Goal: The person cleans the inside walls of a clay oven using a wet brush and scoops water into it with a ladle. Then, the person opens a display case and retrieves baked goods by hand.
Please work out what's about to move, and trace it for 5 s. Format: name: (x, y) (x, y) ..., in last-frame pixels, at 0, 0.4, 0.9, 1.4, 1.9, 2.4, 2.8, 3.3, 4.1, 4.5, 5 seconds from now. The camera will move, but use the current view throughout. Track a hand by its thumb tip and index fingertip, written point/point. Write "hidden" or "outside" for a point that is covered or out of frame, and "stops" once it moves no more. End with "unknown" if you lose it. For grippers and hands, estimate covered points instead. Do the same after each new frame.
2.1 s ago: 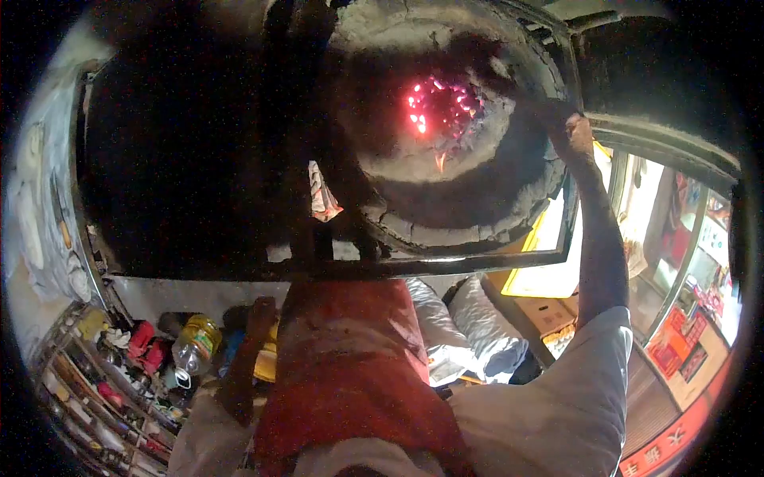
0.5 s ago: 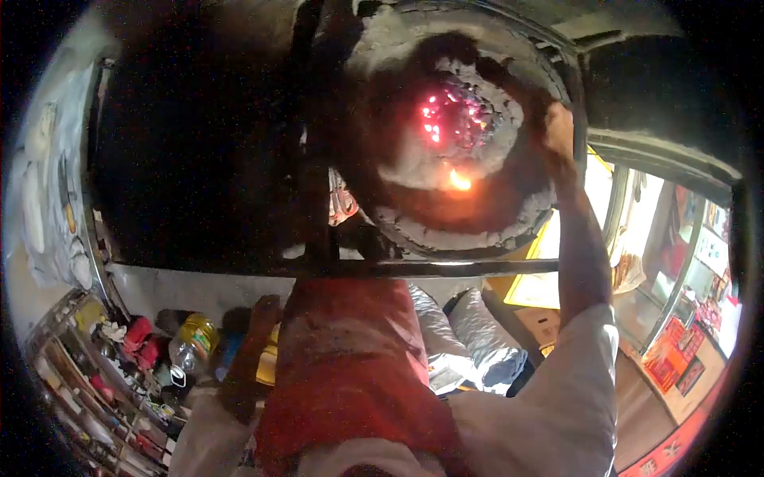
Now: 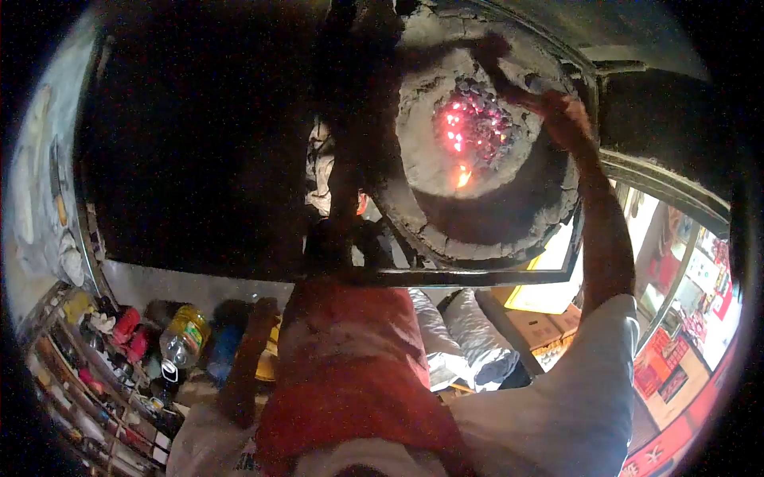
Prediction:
bamboo bristle brush: (523, 95) (540, 99) (537, 116) (555, 135) (543, 187) (568, 205) (455, 166) (507, 68) (459, 65) (455, 68) (463, 68)
left hand: (276, 312)/(276, 308) (270, 305)/(269, 299) (280, 311)/(279, 302) (289, 308)/(288, 300) (290, 306)/(289, 301) (300, 317)/(299, 303) (458, 244)/(453, 203) (474, 64)/(514, 62) (446, 62)/(459, 62) (442, 69)/(445, 64) (439, 74)/(457, 70)
right hand: (543, 99)/(554, 105) (558, 110)/(557, 102) (559, 142)/(560, 135) (572, 166)/(570, 159) (544, 214)/(549, 217) (569, 224)/(573, 211) (474, 273)/(470, 241) (473, 323)/(469, 315) (461, 320)/(460, 311) (458, 321)/(457, 312) (454, 317)/(454, 307)

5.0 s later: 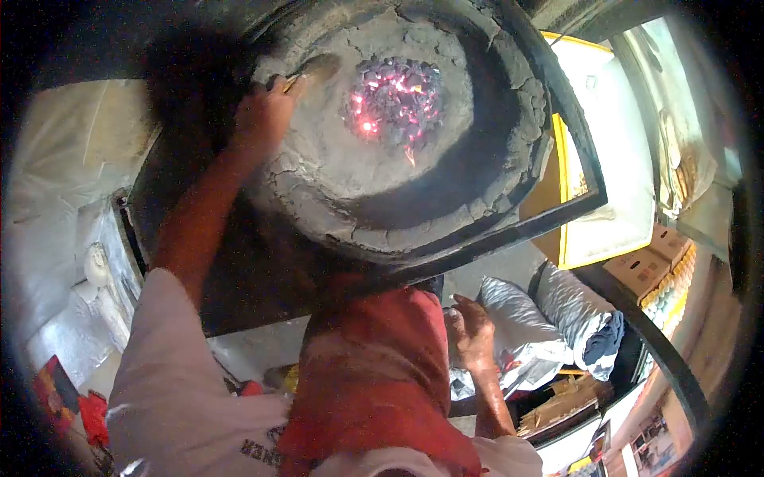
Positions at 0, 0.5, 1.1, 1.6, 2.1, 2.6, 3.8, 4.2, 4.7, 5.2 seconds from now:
bamboo bristle brush: (301, 76) (315, 82) (304, 62) (321, 71) (327, 84) (290, 103) (301, 206) (314, 89) (276, 121) (292, 141)
left hand: (284, 100)/(300, 82) (303, 88)/(320, 76) (283, 84)/(300, 67) (296, 90)/(317, 72) (301, 95)/(322, 78) (275, 104)/(279, 99) (310, 272)/(332, 256) (242, 350)/(252, 344) (291, 359)/(295, 359) (273, 349)/(281, 348)
right hand: (455, 313)/(459, 301) (459, 309)/(462, 300) (462, 306)/(465, 297) (458, 306)/(461, 295) (457, 308)/(462, 297) (457, 312)/(460, 299) (315, 259)/(335, 228) (314, 98)/(329, 102) (279, 121)/(288, 121) (311, 147)/(317, 140)

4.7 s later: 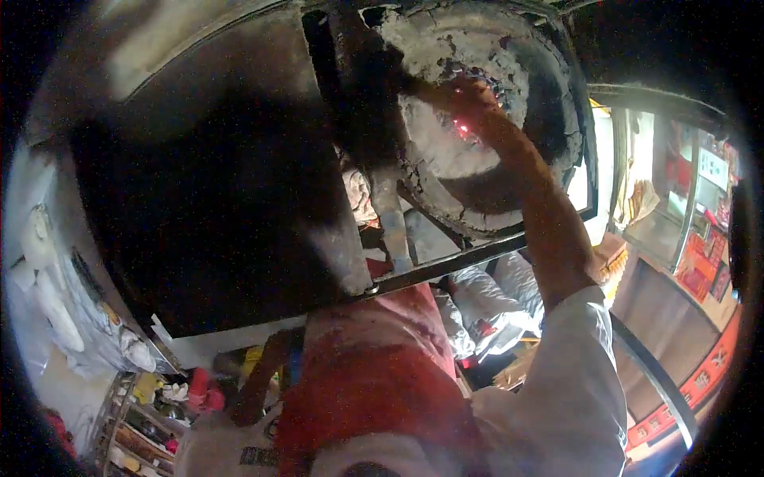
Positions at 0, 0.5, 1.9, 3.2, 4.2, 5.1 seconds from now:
bamboo bristle brush: (432, 93) (447, 120) (461, 173) (440, 148) (436, 67) (440, 116)
left hand: (303, 342)/(306, 341) (289, 334)/(294, 330) (294, 327)/(296, 325) (295, 319)/(297, 319) (296, 320)/(297, 319) (298, 314)/(297, 314)
right hand: (445, 98)/(442, 98) (478, 137)/(471, 130) (475, 206)/(480, 184) (450, 181)/(454, 179) (439, 77)/(443, 77) (459, 119)/(461, 113)

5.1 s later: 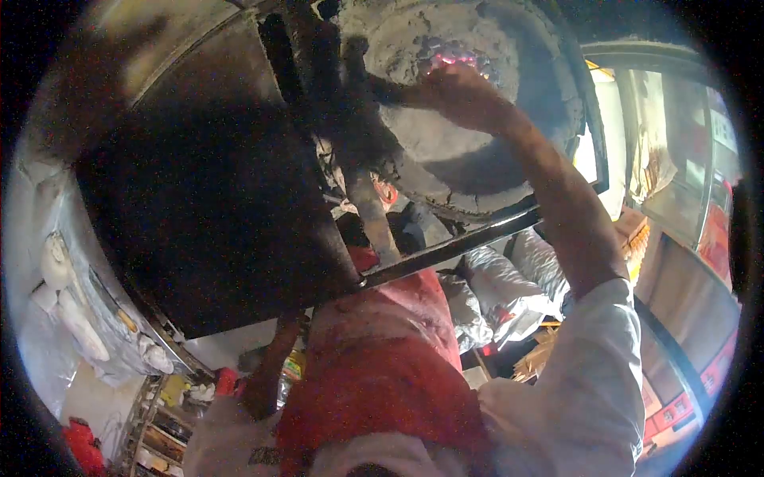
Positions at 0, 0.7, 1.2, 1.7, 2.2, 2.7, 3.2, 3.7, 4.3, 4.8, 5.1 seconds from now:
bamboo bristle brush: (406, 94) (438, 108) (475, 151) (469, 114) (418, 44) (405, 47) (425, 76) (456, 93) (445, 28) (441, 38) (452, 38)
left hand: (302, 309)/(303, 310) (302, 308)/(304, 307) (316, 311)/(318, 313) (329, 319)/(329, 318) (335, 328)/(332, 325) (324, 326)/(320, 320) (324, 324)/(320, 315) (329, 325)/(322, 311) (323, 313)/(325, 311) (332, 323)/(328, 318) (327, 329)/(325, 315)
right hand: (427, 95)/(429, 88) (472, 126)/(480, 122) (497, 168)/(489, 149) (497, 141)/(493, 129) (440, 32)/(445, 25) (427, 39)/(428, 37) (449, 72)/(441, 66) (485, 105)/(481, 95) (471, 19)/(471, 20) (466, 34)/(467, 34) (485, 36)/(476, 29)

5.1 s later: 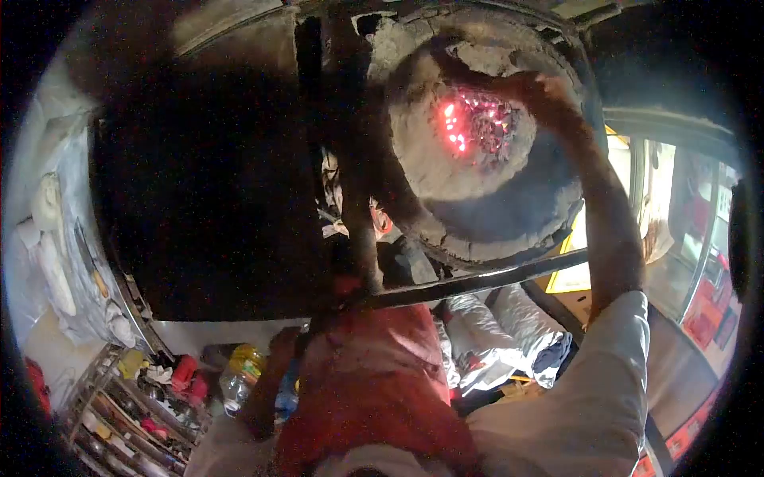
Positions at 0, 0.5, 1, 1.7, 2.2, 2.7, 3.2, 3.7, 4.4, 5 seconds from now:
bamboo bristle brush: (480, 81) (526, 91) (564, 133) (478, 133) (469, 212) (386, 356) (349, 151) (424, 78) (413, 91) (433, 114)
left hand: (296, 344)/(296, 330) (299, 341)/(301, 331) (312, 339)/(308, 332) (296, 341)/(296, 332) (274, 324)/(276, 318) (358, 375)/(373, 360) (321, 200)/(313, 153) (393, 80)/(418, 72) (393, 89)/(403, 91) (411, 106)/(434, 114)
right hand: (513, 85)/(505, 77) (566, 99)/(566, 98) (572, 162)/(578, 164) (482, 165)/(486, 165) (494, 249)/(502, 230) (389, 395)/(383, 366) (404, 348)/(415, 326) (406, 340)/(416, 326) (404, 348)/(413, 336) (405, 353)/(413, 339)

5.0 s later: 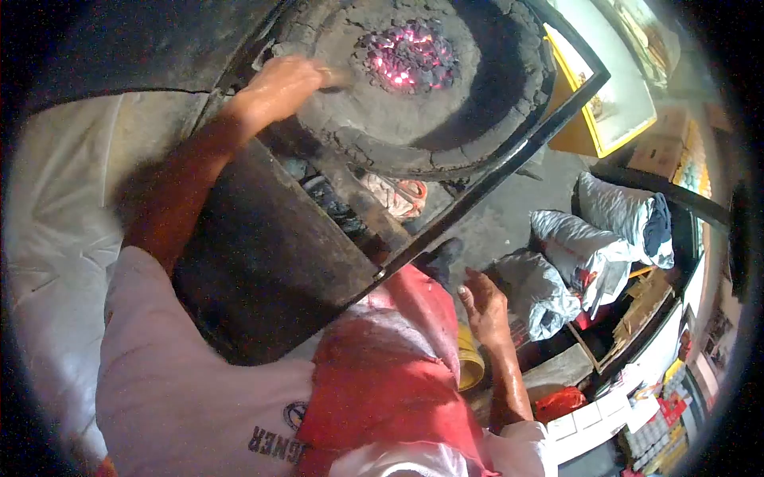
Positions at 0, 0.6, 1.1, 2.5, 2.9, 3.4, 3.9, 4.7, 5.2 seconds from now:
bamboo bristle brush: (327, 78) (322, 75) (338, 92) (394, 160) (322, 80) (353, 112) (384, 95) (383, 112) (401, 107)
left hand: (307, 86)/(327, 77) (302, 79)/(311, 78) (320, 91)/(328, 90) (378, 217)/(380, 190) (366, 268)/(370, 244) (346, 297)/(350, 280) (354, 304)/(358, 286) (366, 319)/(372, 298) (370, 327)/(377, 305)
right hand: (462, 289)/(470, 273) (474, 287)/(481, 271) (480, 289)/(486, 273) (393, 222)/(413, 184) (340, 93)/(345, 66) (388, 134)/(376, 121) (416, 137)/(411, 106) (422, 147)/(414, 119) (432, 138)/(423, 120)

